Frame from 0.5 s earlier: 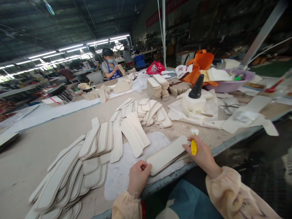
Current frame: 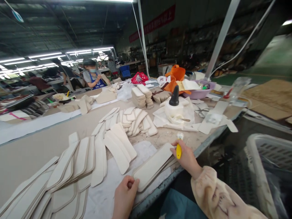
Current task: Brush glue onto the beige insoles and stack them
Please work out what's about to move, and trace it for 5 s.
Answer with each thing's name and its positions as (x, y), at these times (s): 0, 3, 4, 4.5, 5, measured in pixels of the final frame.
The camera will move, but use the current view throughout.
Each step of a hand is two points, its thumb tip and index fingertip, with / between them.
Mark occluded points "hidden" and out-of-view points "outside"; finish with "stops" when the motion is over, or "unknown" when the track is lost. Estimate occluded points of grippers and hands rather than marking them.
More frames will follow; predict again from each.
yellow-handled glue brush: (179, 150) (185, 162) (200, 170) (196, 169) (192, 167)
cream insole strip: (154, 167) (152, 172) (152, 187) (154, 188) (147, 184)
beige insole base: hidden (152, 179) (152, 202) (154, 201) (147, 196)
left hand: (137, 179)/(135, 186) (129, 163)/(124, 158) (102, 186)/(99, 178) (103, 185)/(109, 177) (119, 190)/(118, 178)
right hand: (172, 149)/(174, 146) (171, 168)/(175, 162) (183, 176)/(189, 170) unknown

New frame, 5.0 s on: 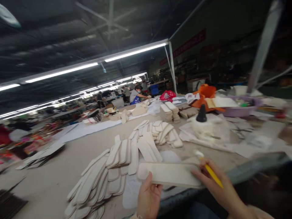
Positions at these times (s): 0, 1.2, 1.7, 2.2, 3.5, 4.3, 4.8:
yellow-handled glue brush: (210, 171) hidden hidden (198, 177) (192, 162) (176, 171) (203, 159)
cream insole strip: (170, 174) (154, 202) outside hidden hidden hidden hidden
beige insole base: (170, 175) (154, 203) outside hidden hidden hidden hidden
left hand: (151, 172)/(150, 166) (136, 203)/(134, 194) outside unknown

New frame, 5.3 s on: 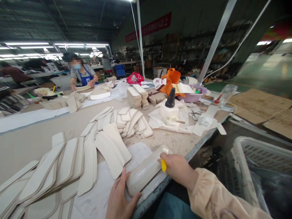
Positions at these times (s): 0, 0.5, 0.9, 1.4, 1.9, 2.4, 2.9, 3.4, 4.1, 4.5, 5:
yellow-handled glue brush: (164, 162) (182, 169) (186, 175) (185, 175) (182, 176) (182, 178) (183, 180) (183, 170) (180, 153) (176, 152) (179, 151)
cream insole strip: (109, 156) (109, 156) (109, 156) (106, 153) (109, 151) (109, 153) (109, 152) (97, 169) (152, 166) stops
left hand: (135, 190)/(124, 169) (125, 188)/(118, 174) (119, 175)/(117, 167) (109, 174)/(111, 174) (119, 171)/(117, 165) (119, 168)/(118, 165) (116, 167)/(115, 166) (89, 190)/(88, 180) (132, 180)/(129, 195) (133, 183)/(130, 193) (133, 183)/(130, 193)
right hand: (160, 161)/(162, 161) (171, 165)/(166, 163) (176, 170)/(170, 167) (176, 172)/(169, 168) (173, 175)/(168, 170) (172, 176)/(167, 171) (171, 177)/(166, 171) (174, 168)/(172, 161) (169, 154)/(174, 148) (167, 155)/(170, 149) (170, 153)/(172, 149)

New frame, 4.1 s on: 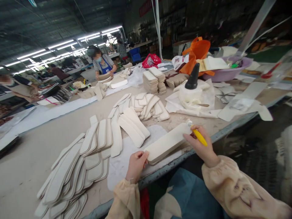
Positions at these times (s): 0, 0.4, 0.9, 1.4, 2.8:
yellow-handled glue brush: (198, 134) (193, 134) (196, 133) (195, 132) (173, 148)
left hand: (149, 152)/(147, 162) (150, 155)/(148, 161) (150, 155)/(148, 161) (150, 154)/(147, 162) (152, 153)/(145, 151)
right hand: (185, 134)/(191, 129) (183, 136)/(187, 131) (186, 134)/(189, 131) (187, 133)/(189, 130) (171, 158)/(167, 146)

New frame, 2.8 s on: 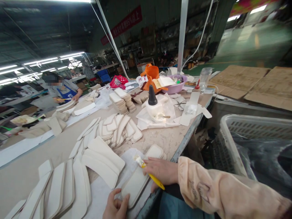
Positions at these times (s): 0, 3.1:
yellow-handled glue brush: (151, 174) (148, 155)
cream insole strip: (141, 177) outside
beige insole base: (141, 178) outside
left hand: (129, 192)/(122, 191) outside
right hand: (151, 189)/(144, 175) (133, 168)/(140, 156)

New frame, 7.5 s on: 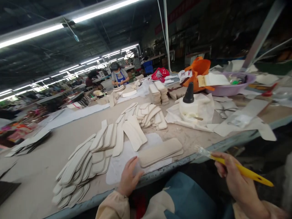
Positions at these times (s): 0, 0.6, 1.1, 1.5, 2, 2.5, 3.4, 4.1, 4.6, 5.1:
yellow-handled glue brush: (235, 167) (187, 155) (159, 154) (160, 148) (179, 144) (151, 153) (166, 147) (192, 137) (164, 158) (159, 155)
left hand: (140, 170)/(138, 158) (146, 165)/(142, 150) (147, 166)/(140, 147) (147, 166)/(141, 147) (146, 164)/(140, 147) (146, 166)/(139, 146) (147, 166)/(140, 147) (146, 164)/(142, 151) (146, 164)/(142, 149) (146, 164)/(140, 148)
right hand: (225, 156)/(214, 154) (179, 150)/(178, 152) (156, 151)/(154, 154) (156, 145)/(156, 150) (173, 141)/(175, 142) (146, 151)/(145, 157) (159, 145)/(159, 152) (183, 135)/(183, 141) (162, 154)/(164, 156) (157, 152)/(156, 158)

